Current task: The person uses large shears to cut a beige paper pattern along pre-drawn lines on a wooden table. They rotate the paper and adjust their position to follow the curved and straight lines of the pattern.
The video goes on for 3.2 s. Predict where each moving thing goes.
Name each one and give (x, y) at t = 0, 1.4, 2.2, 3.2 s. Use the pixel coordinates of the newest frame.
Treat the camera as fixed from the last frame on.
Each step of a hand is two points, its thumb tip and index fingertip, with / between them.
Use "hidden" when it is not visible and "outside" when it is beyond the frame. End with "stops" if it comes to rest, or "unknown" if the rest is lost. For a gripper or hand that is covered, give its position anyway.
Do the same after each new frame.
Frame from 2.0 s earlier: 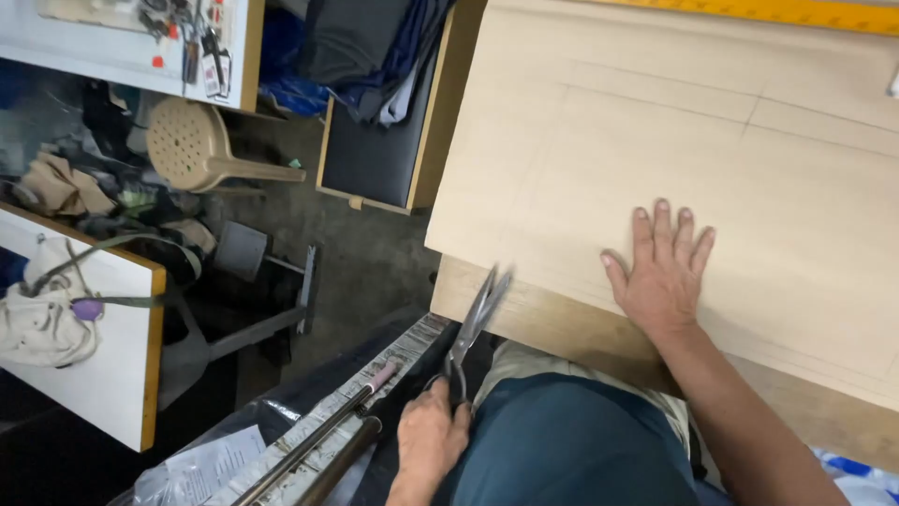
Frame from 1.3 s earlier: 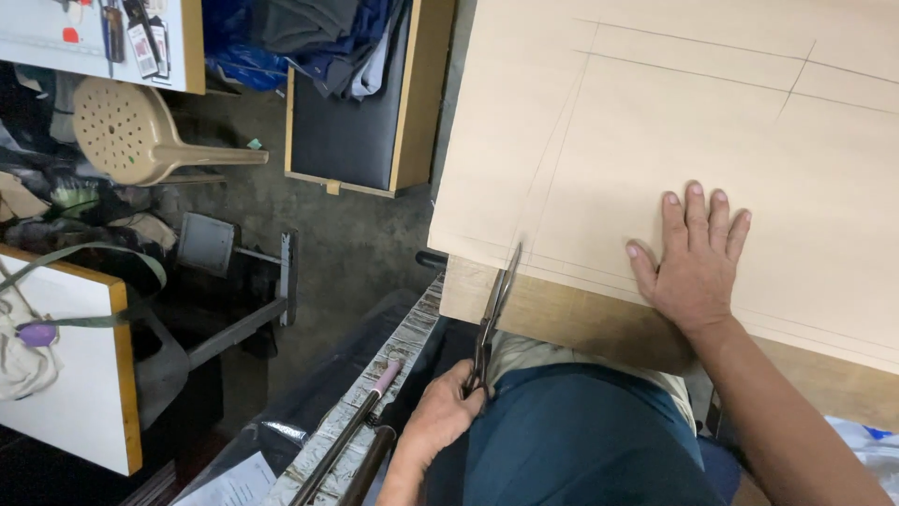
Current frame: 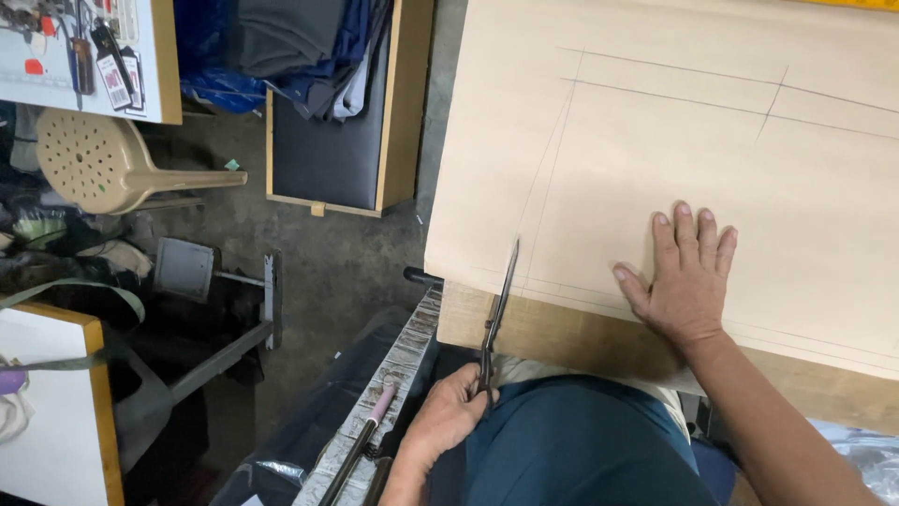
large metal shears: (494, 320) (513, 260) (524, 222) (536, 188)
left hand: (492, 392)/(490, 398) (510, 322)/(517, 322) (515, 285)/(516, 295) (520, 239)/(525, 252)

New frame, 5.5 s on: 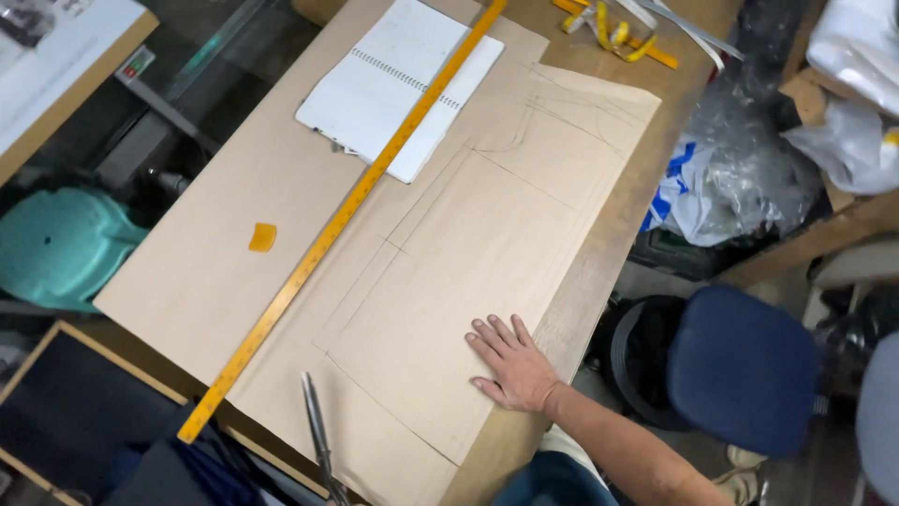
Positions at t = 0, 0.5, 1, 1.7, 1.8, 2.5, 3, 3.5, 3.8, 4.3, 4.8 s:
large metal shears: hidden hidden hidden outside outside (220, 454) (242, 426) (254, 410) (265, 394) (275, 381) (291, 359)
right hand: (473, 384)/(468, 336) (477, 383)/(469, 337) (458, 383)/(462, 342) (313, 444)/(310, 392) (313, 441)/(305, 392) (306, 443)/(302, 393) (303, 451)/(306, 391) (300, 432)/(308, 376) (311, 410)/(321, 359) stops

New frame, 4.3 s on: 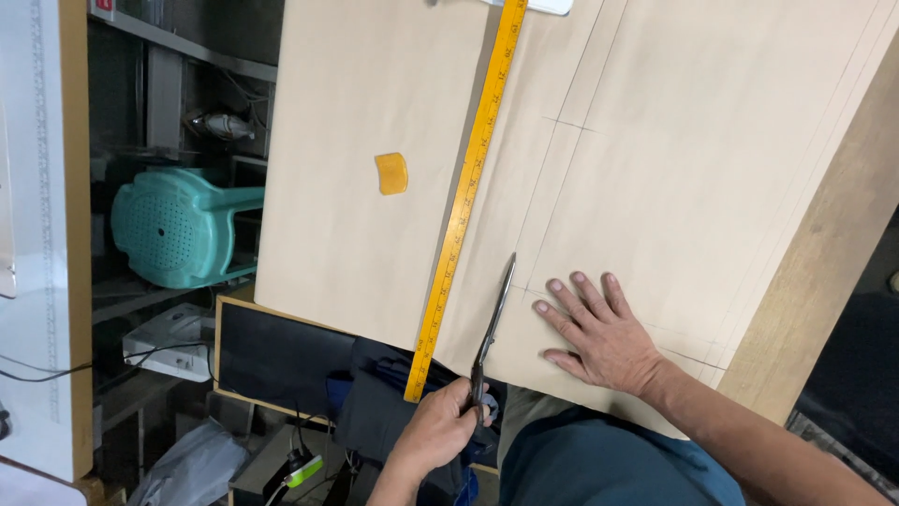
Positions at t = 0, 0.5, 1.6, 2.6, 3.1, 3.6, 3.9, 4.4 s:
large metal shears: (487, 339) (496, 311) (516, 255) (532, 213) (540, 187) (544, 153) (552, 133) (568, 91)
left hand: (482, 409)/(490, 408) (491, 381)/(501, 370) (514, 318)/(522, 318) (529, 277)/(540, 282) (530, 252)/(541, 253) (530, 221)/(540, 226) (537, 194)/(549, 203) (551, 156)/(564, 166)
right hand: (542, 357)/(537, 303) (543, 357)/(538, 302) (544, 356)/(539, 299) (544, 357)/(540, 301) (545, 353)/(543, 297) (545, 350)/(543, 291) (546, 348)/(542, 293) (552, 328)/(545, 292)

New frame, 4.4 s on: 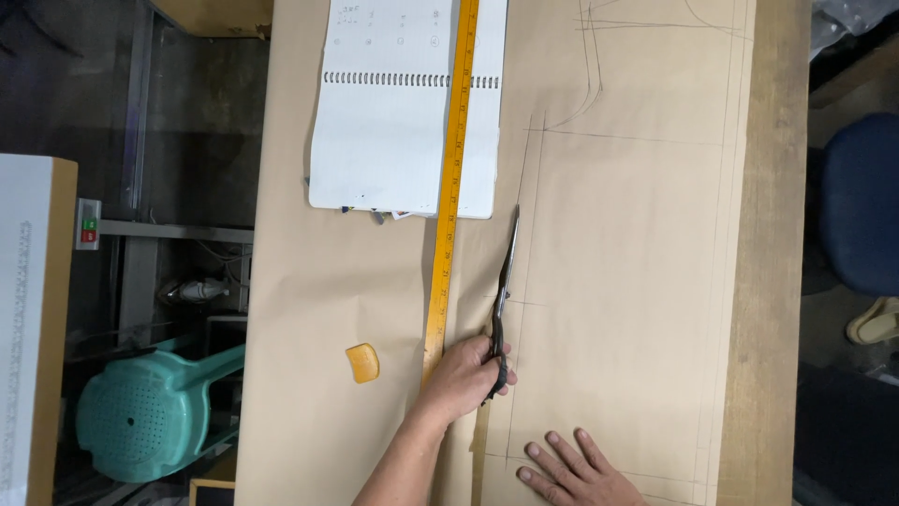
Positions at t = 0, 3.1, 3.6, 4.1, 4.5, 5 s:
large metal shears: (500, 298) (541, 98) (550, 72) (443, 260) (422, 287) (421, 295)
beige paper offcut strip: hidden hidden hidden (517, 462) outside outside
left hand: (497, 359)/(511, 360) (545, 152)/(550, 165) (553, 119)/(562, 130) (448, 324)/(433, 323) (426, 341)/(405, 316) outside

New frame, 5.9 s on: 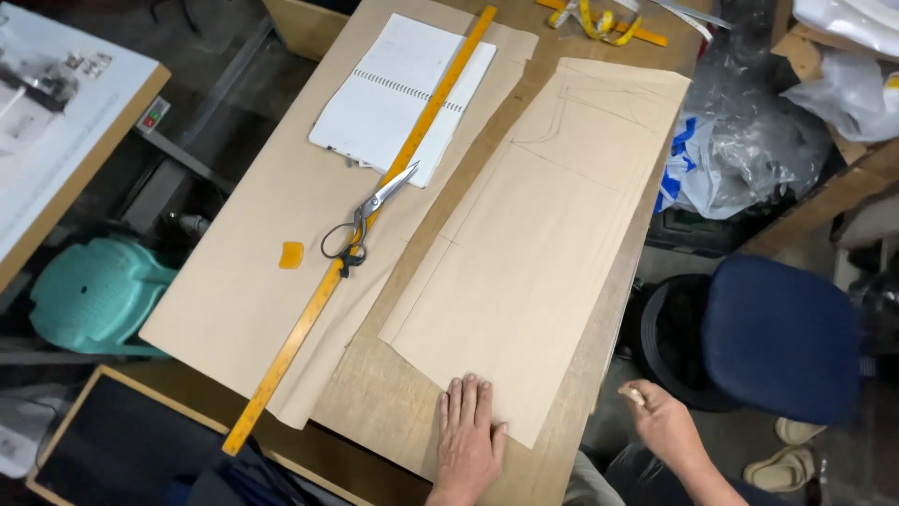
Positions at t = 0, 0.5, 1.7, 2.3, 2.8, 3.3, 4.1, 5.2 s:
large metal shears: (365, 212) (365, 212) (365, 212) (365, 212) (365, 212) (365, 212) (361, 220) (511, 236)
beige paper pattern piece: (534, 239) (547, 239) (568, 231) (602, 208) (607, 169) (601, 158) (597, 146) (597, 146)
left hand: (505, 424)/(486, 381) (509, 419)/(489, 380) (627, 339)/(590, 326) (688, 274)/(645, 258) unknown
right hand: (629, 399)/(621, 392) (632, 358)/(651, 388) (603, 202)/(591, 166) (645, 210)/(614, 183) (621, 202)/(601, 172) (602, 201)/(601, 167) (592, 196)/(591, 165) (589, 196)/(589, 161)

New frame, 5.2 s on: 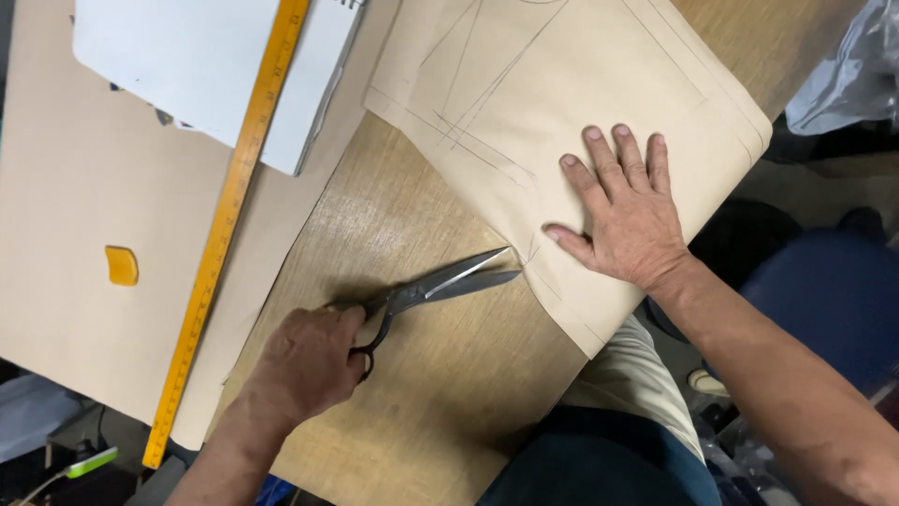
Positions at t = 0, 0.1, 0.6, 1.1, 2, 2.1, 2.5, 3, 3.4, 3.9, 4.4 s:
large metal shears: (407, 295) (393, 306) (430, 310) (411, 297) (411, 299) (412, 304) (450, 331) (468, 344) (480, 339) (490, 341) (496, 343)
beige paper pattern piece: (576, 155) (576, 155) (576, 155) (576, 155) (576, 155) (576, 155) (581, 143) (581, 139) (580, 137) (582, 138) (578, 124)
left hand: (360, 357)/(352, 337) (346, 362)/(342, 339) (381, 369)/(380, 345) (359, 349)/(351, 354) (358, 350)/(360, 358) (362, 357)/(364, 359) (421, 402)/(414, 398) (449, 420)/(445, 419) (466, 418)/(460, 425) (488, 419)/(481, 425) (500, 416)/(492, 425)
right hand: (545, 235)/(566, 158) (540, 245)/(567, 154) (536, 244)/(562, 147) (533, 249)/(562, 146) (534, 249)/(562, 147) (535, 249)/(563, 146) (534, 250)/(562, 142) (535, 247)/(562, 144) (533, 247)/(563, 142) (539, 239)/(564, 143) (552, 222)/(569, 154)

